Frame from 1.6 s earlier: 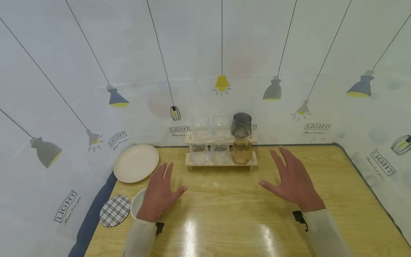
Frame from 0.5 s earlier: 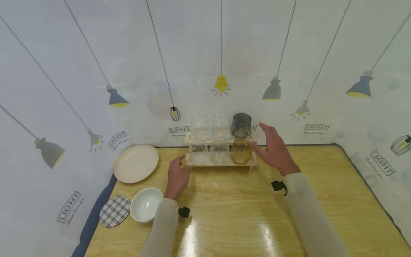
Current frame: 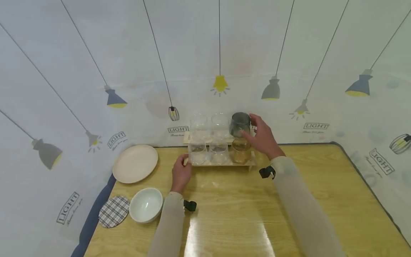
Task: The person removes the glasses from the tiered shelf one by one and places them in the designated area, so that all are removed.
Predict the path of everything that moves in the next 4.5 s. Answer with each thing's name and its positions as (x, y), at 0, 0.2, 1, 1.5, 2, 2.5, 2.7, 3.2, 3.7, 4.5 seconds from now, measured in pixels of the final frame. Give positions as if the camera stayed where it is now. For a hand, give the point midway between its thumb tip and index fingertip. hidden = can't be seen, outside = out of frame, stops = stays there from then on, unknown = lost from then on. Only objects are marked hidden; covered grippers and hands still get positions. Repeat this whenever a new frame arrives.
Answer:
dark gray glass: (240, 124) (240, 125) (245, 124) (264, 131) (271, 152) (272, 167) (272, 170) stops
right hand: (244, 123) (242, 122) (248, 123) (266, 130) (275, 150) (273, 164) (272, 166) (273, 168) (269, 155) (256, 139)

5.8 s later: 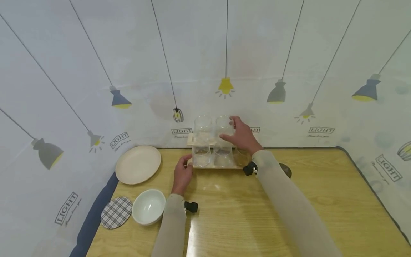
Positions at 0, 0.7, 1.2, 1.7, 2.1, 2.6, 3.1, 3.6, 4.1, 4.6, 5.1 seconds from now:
clear glass: (225, 128) (230, 125) (249, 125) (272, 135) (292, 149) (307, 165) (307, 177) stops
right hand: (225, 127) (229, 124) (249, 125) (272, 134) (291, 145) (305, 160) (304, 173) (306, 175) (310, 166) (296, 153) (275, 144)

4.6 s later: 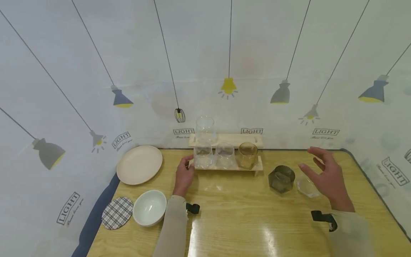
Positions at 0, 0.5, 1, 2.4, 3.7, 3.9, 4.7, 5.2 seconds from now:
clear glass: (205, 128) (205, 128) (205, 128) (205, 128) (243, 129) (256, 134) (322, 156) (345, 170)
right hand: (300, 155) (278, 146) (251, 139) (206, 126) (245, 127) (259, 132) (323, 151) (346, 163)

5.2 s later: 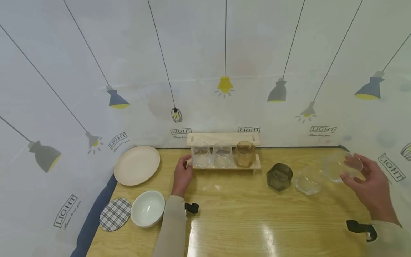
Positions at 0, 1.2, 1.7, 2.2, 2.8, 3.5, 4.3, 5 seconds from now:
clear glass: (341, 168) (343, 183) stops
amber glass: (245, 154) (245, 154) (245, 154) (245, 154) (245, 154) (245, 154) (245, 154) (254, 162)
right hand: (342, 161) (344, 175) (345, 166) (328, 158) (286, 146) (249, 148) (244, 149) (254, 158)

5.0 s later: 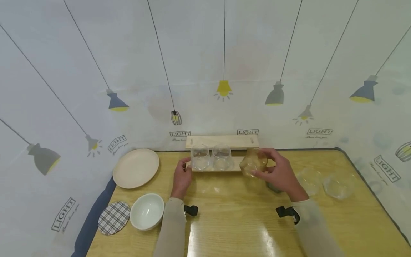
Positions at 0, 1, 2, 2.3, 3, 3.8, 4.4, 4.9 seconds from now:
amber glass: (253, 163) (286, 201) (289, 207) stops
right hand: (253, 159) (284, 196) (284, 202) (285, 195) (260, 172) (233, 157) (222, 153) (223, 155)

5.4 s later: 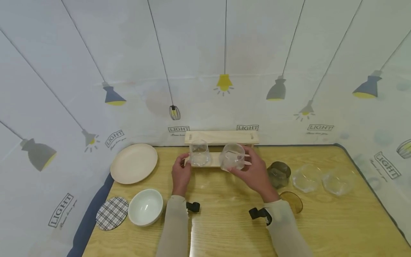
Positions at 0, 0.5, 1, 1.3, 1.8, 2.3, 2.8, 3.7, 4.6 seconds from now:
clear glass: (232, 158) (254, 165) (288, 177) (308, 185) (325, 199) (323, 208) stops
right hand: (232, 155) (254, 163) (286, 174) (304, 181) (320, 195) (319, 206) (317, 202) (319, 185) (276, 166)

